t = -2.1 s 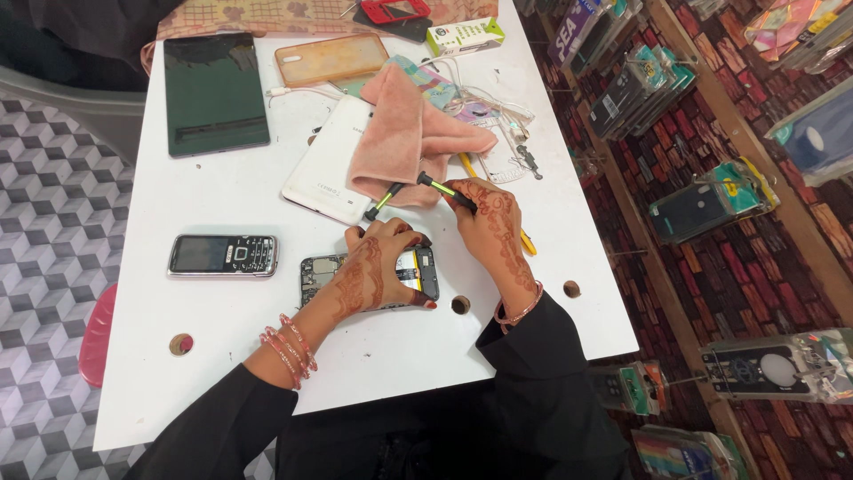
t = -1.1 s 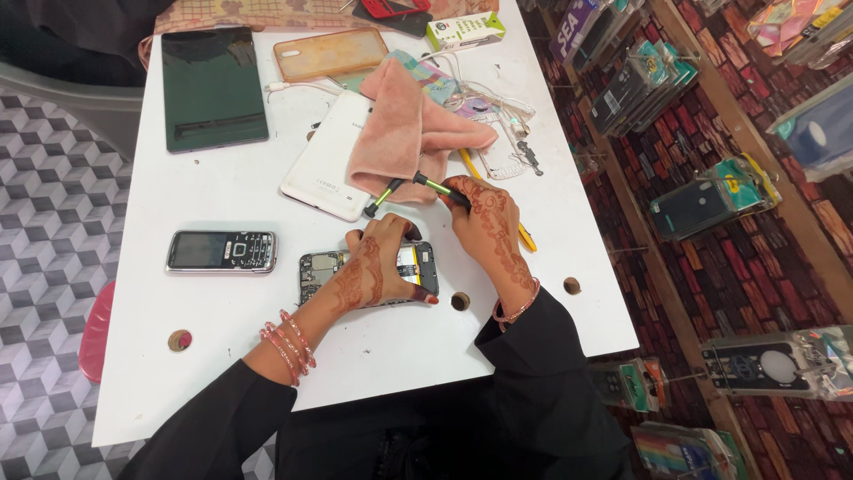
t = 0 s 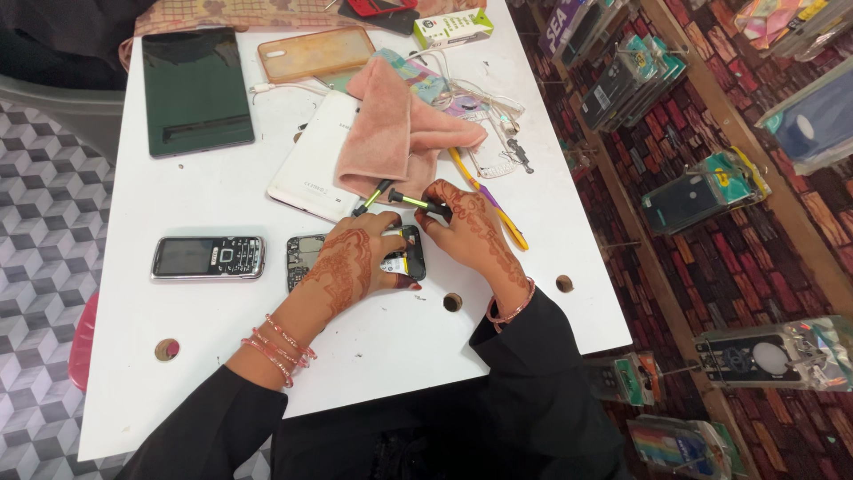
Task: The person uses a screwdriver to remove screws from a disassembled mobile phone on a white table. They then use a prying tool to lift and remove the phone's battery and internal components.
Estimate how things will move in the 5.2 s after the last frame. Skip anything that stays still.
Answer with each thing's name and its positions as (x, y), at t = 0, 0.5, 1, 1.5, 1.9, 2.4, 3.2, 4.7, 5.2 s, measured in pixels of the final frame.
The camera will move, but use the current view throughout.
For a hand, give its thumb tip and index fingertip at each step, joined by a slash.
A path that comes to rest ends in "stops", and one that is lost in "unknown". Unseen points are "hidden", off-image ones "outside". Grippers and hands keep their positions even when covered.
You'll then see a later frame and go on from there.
right hand: (419, 217)/(427, 202) (419, 229)/(425, 204) (420, 228)/(424, 204) (412, 226)/(422, 202) (437, 213)/(431, 193) (437, 213)/(435, 197) (428, 208)/(416, 191) (419, 221)/(416, 199) (421, 224)/(415, 201)

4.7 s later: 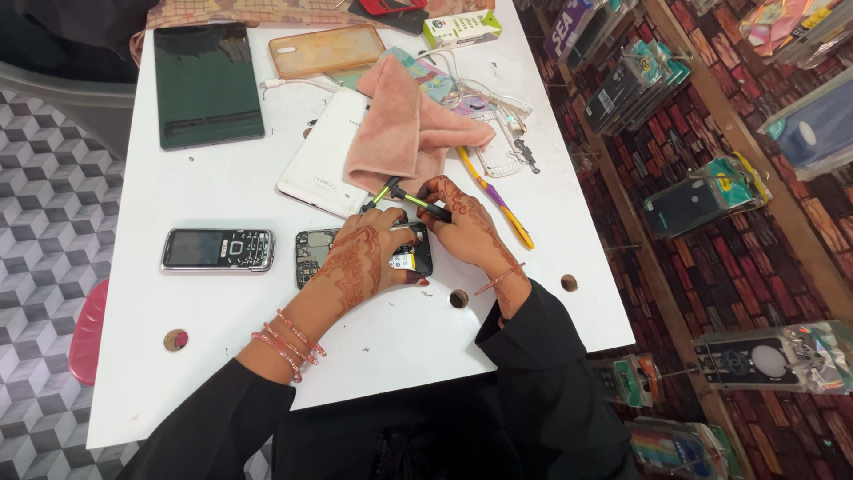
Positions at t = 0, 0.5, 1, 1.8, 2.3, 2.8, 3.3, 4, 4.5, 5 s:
opened smartphone with exposed battery: (364, 256) (364, 256) (363, 256) (364, 256) (363, 256) (364, 254) (362, 254) (342, 270) stops
green and black screwdriver: (425, 205) (424, 207) (425, 208) (426, 208) (425, 208) (430, 206) (439, 192) (483, 175) (519, 161) (531, 163)
left hand: (421, 287)/(415, 245) (421, 288)/(416, 245) (421, 287)/(416, 244) (422, 288)/(415, 245) (422, 286)/(416, 243) (422, 286)/(413, 243) (419, 285)/(412, 245) (396, 287)/(389, 250) (378, 221)/(394, 176) (409, 298)/(388, 218)
right hand: (425, 218)/(423, 197) (427, 222)/(422, 199) (427, 223)/(424, 200) (430, 223)/(423, 201) (426, 221)/(424, 200) (426, 221)/(430, 195) (438, 205)/(439, 182) (482, 182)/(484, 178) (510, 166)/(510, 158) (518, 165)/(525, 174)

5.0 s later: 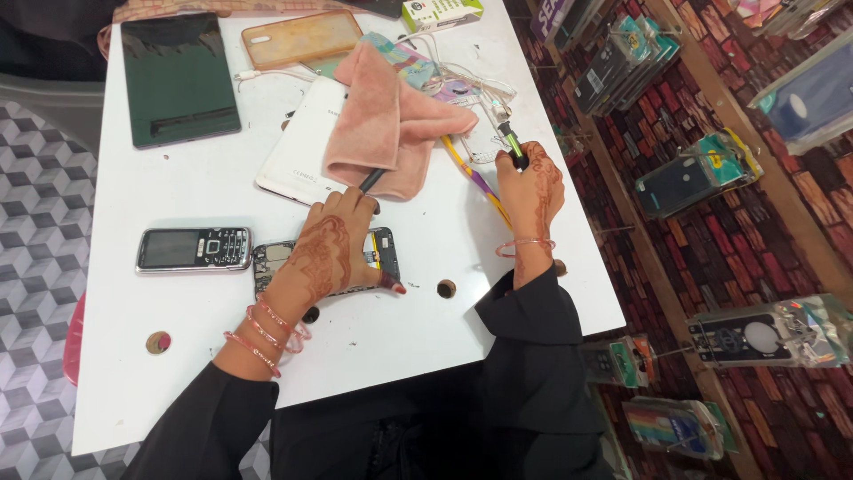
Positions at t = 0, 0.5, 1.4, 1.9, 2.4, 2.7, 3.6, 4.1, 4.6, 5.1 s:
opened smartphone with exposed battery: (327, 264) (325, 270) (311, 283) (279, 264) (270, 255) (274, 258) (306, 292) (302, 292) (309, 288) (312, 287)
green and black screwdriver: (516, 149) (488, 165) (500, 167) (434, 190) (442, 183) (395, 210) (379, 206) (363, 204) (361, 187) (369, 191)
left hand: (394, 291)/(371, 211) (390, 307)/(362, 241) (378, 277)/(357, 239) (305, 214)/(301, 199) (279, 200)/(282, 173) (281, 206)/(285, 182) (361, 256)/(344, 234) (364, 266)/(329, 249) (352, 319)/(334, 243) (354, 313)/(338, 248)
right hand: (502, 152)/(511, 161) (477, 173)/(484, 165) (486, 174)/(497, 162) (425, 195)/(424, 186) (427, 186)/(434, 181) (395, 214)/(382, 202) (378, 211)/(363, 192) (345, 206)/(350, 195) (350, 196)/(351, 184) (372, 197)/(369, 189)

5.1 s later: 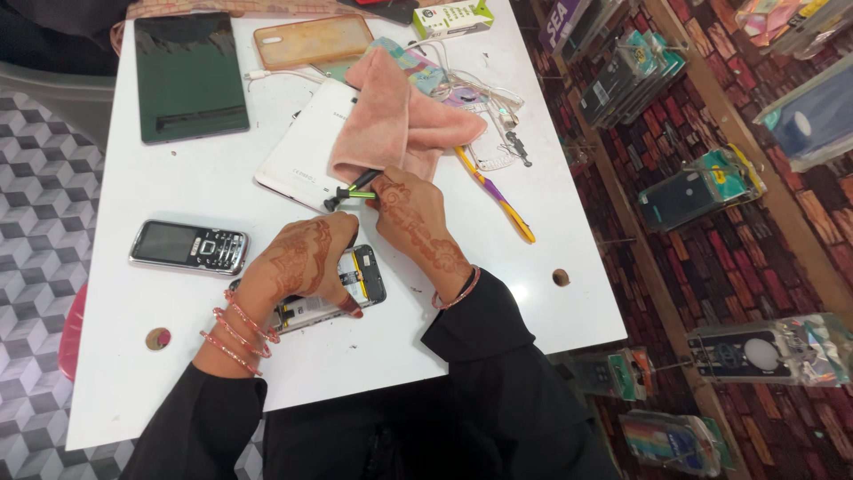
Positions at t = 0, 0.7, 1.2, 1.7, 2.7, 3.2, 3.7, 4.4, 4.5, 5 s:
opened smartphone with exposed battery: (312, 289) (328, 279) stops
green and black screwdriver: (372, 195) (439, 209) (419, 214) (407, 211) (412, 219) (400, 218) (398, 225) stops
left hand: (353, 318)/(339, 251) (369, 311)/(363, 239) (368, 222)/(349, 221) (378, 240)/(360, 234) (383, 262)/(364, 237) (382, 268)/(364, 235) (389, 265)/(353, 232) stops
right hand: (374, 200)/(371, 193) (439, 215)/(434, 207) (416, 222)/(404, 207) (406, 216)/(403, 209) (419, 226)/(404, 215) (418, 229)/(405, 216) (399, 234)/(390, 223) stops

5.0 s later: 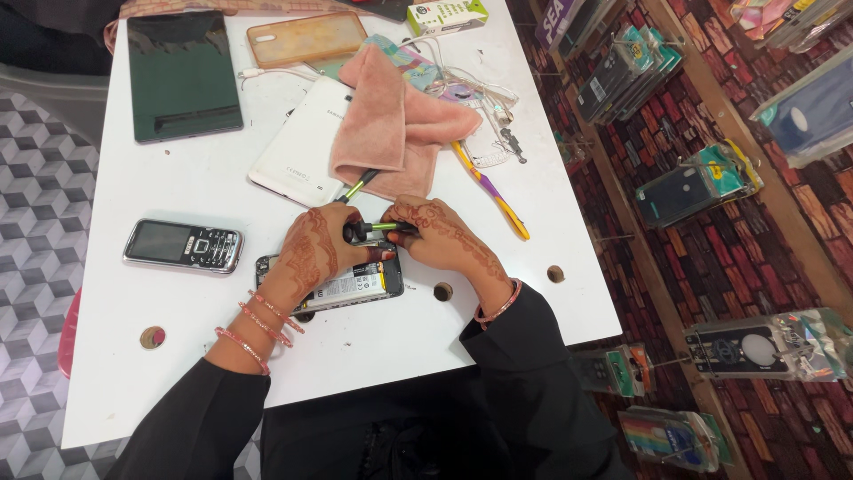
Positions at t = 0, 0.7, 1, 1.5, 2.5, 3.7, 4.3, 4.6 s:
green and black screwdriver: (395, 227) (397, 225) (397, 226) (399, 225) (401, 211) (448, 191) stops
left hand: (388, 261)/(357, 229) (389, 261)/(357, 231) (385, 261)/(355, 235) (386, 260)/(357, 227) (391, 279)/(368, 231) (387, 303)/(365, 234) stops
right hand: (397, 236)/(385, 223) (396, 235)/(389, 225) (387, 242)/(393, 231) (396, 238)/(392, 227) (412, 223)/(394, 210) (394, 229)/(390, 225) stops

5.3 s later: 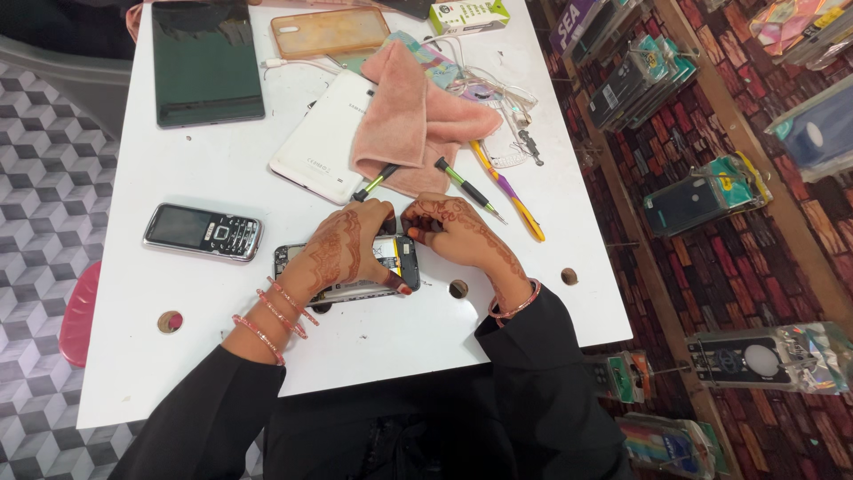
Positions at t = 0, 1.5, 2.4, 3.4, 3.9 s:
left hand: (405, 299)/(387, 228) (405, 260)/(383, 230) stops
right hand: (414, 234)/(405, 220) (421, 255)/(413, 245) (419, 265)/(412, 254) (417, 267)/(415, 252) (427, 256)/(419, 244)

